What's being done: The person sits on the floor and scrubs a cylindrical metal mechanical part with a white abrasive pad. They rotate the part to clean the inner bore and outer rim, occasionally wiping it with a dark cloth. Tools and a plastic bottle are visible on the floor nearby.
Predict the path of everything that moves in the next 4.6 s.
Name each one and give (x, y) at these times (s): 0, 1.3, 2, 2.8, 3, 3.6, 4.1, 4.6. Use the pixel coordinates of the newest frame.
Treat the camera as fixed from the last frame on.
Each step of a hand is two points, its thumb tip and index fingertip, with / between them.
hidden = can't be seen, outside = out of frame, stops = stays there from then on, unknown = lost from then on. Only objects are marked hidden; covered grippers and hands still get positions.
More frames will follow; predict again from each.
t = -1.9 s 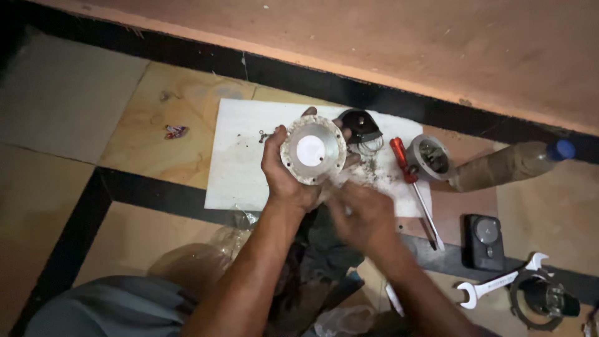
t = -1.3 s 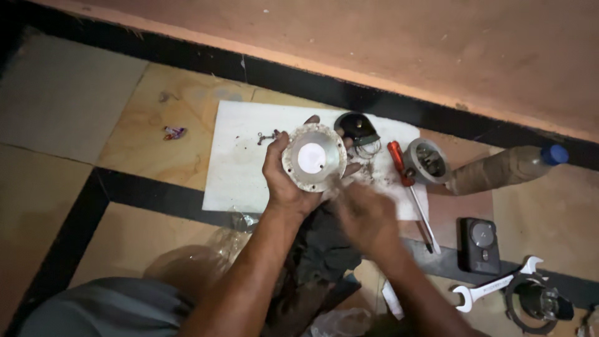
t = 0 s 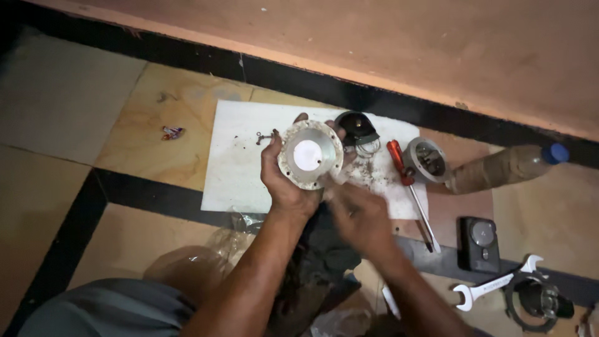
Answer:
round flanged metal part: (311, 154) (308, 156) (311, 154) (313, 154) (327, 164) (316, 165) (324, 184) (321, 183)
small abrasive pad: (329, 183) (339, 183) (351, 172) (331, 181) (367, 165) (368, 169) (362, 182) (339, 167)
left hand: (274, 139)/(307, 116) (273, 138)/(303, 114) (276, 134)/(310, 111) (279, 134)/(313, 115) (296, 134)/(340, 124) (305, 150)/(312, 143) (337, 211)/(310, 152) (336, 212)/(309, 155)
right hand: (331, 195)/(328, 175) (342, 187)/(337, 174) (345, 185)/(338, 176) (337, 192)/(334, 177) (367, 170)/(366, 161) (372, 173)/(368, 175) (363, 183)/(365, 179) (338, 167)/(347, 167)

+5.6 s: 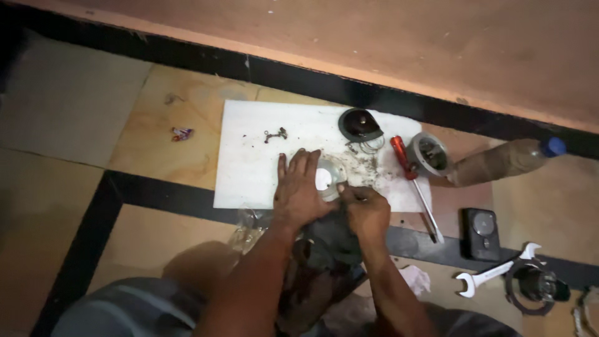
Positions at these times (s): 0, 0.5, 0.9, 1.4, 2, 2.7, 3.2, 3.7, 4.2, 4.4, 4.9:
small abrasive pad: (343, 192) (336, 167) (336, 168) (334, 159) (342, 194) (339, 162) (343, 194) (345, 193) (343, 179) (339, 174) (345, 195)
left hand: (338, 201)/(314, 149) (337, 205)/(312, 151) (336, 204)/(313, 151) (333, 205)/(316, 153) (334, 206)/(320, 150) (328, 209)/(326, 152) (333, 210)/(321, 151) (332, 207)/(329, 151) stops
right hand: (338, 171)/(349, 176) (336, 164)/(345, 167) (336, 165)/(344, 171) (334, 167)/(344, 171) (340, 174)/(348, 184) (338, 164)/(349, 167) (341, 190)/(346, 192) (339, 177)/(346, 176) (341, 171)/(349, 171) (338, 171)/(348, 168) (344, 180)/(349, 181)

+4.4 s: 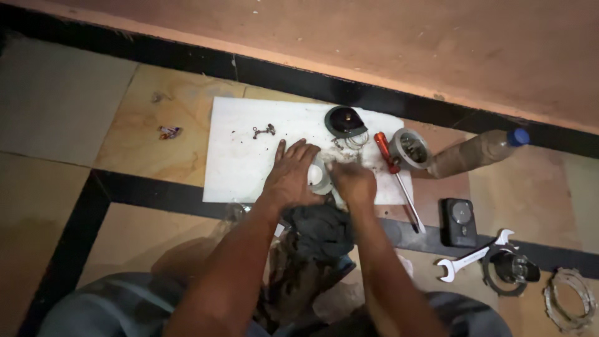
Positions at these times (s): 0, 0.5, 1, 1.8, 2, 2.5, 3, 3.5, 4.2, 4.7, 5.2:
small abrasive pad: (329, 168) (336, 188) (334, 170) (334, 155) (339, 184) (334, 172) (327, 155) (332, 170) (332, 153) (331, 167) (332, 189)
right hand: (328, 165)/(338, 163) (334, 174)/(339, 175) (331, 167)/(341, 169) (336, 160)/(345, 163) (335, 163)/(343, 169) (333, 162)/(341, 165) (328, 163)/(336, 161) (331, 166)/(340, 166) (331, 163)/(340, 165) (329, 160)/(336, 163) (330, 177)/(335, 179)

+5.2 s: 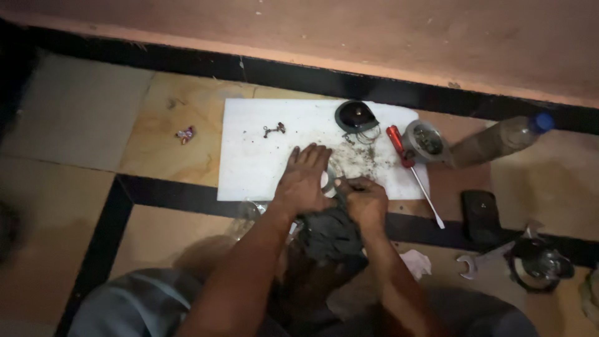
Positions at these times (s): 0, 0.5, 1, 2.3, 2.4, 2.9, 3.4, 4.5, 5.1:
small abrasive pad: (340, 186) (332, 165) (334, 172) (343, 190) (338, 172) (338, 161) (337, 171) (338, 179) (332, 162)
left hand: (334, 200)/(329, 147) (338, 202)/(325, 153) (334, 203)/(324, 149) (335, 202)/(331, 146) (332, 206)/(328, 149) (337, 208)/(329, 146) (328, 212)/(337, 146) (332, 200)/(319, 145) (329, 202)/(318, 148)

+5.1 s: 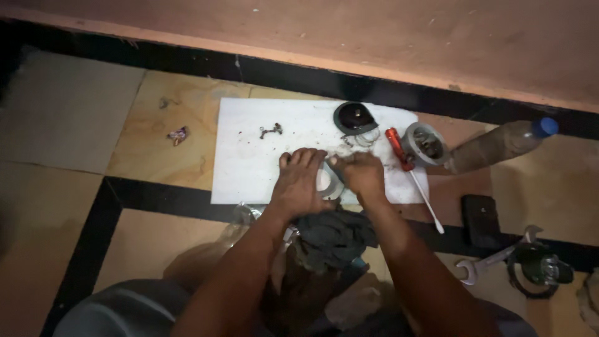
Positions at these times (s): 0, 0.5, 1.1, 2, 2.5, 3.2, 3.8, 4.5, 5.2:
small abrasive pad: (334, 166) (335, 167) (342, 174) (339, 165) (343, 189) (343, 177) (359, 188) (339, 177) (333, 152)
left hand: (332, 208)/(321, 152) (335, 207)/(324, 150) (338, 208)/(328, 153) (337, 210)/(329, 156) (331, 208)/(328, 153) (332, 210)/(329, 154) (323, 221)/(323, 154) (342, 195)/(321, 142) (341, 196)/(322, 145)
right hand: (336, 172)/(345, 177) (338, 169)/(347, 168) (338, 171)/(348, 171) (337, 175)/(346, 176) (340, 173)/(349, 181) (341, 169)/(350, 176) (356, 185)/(361, 184) (339, 171)/(344, 172) (334, 160)/(342, 162)

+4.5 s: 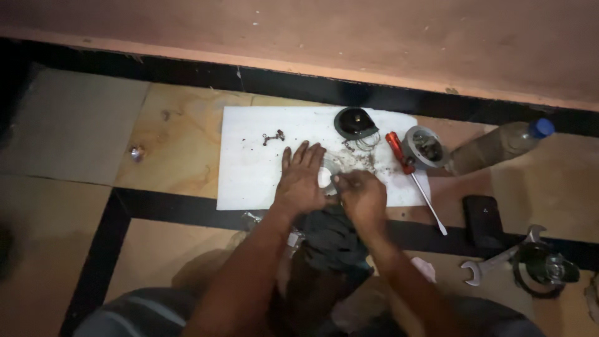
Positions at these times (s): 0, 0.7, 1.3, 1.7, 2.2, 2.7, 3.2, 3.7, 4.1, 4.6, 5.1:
small abrasive pad: (337, 182) (331, 157) (340, 188) (343, 191) (334, 167) (337, 170) (342, 194) (337, 175) (339, 179) (332, 160) (337, 169)
right hand: (337, 176)/(342, 176) (331, 165)/(340, 167) (337, 173)/(346, 176) (336, 172)/(346, 179) (336, 168)/(348, 175) (334, 173)/(345, 176) (336, 176)/(345, 180) (338, 171)/(347, 176) (339, 172)/(347, 176) (335, 166)/(344, 170) (336, 165)/(346, 169)

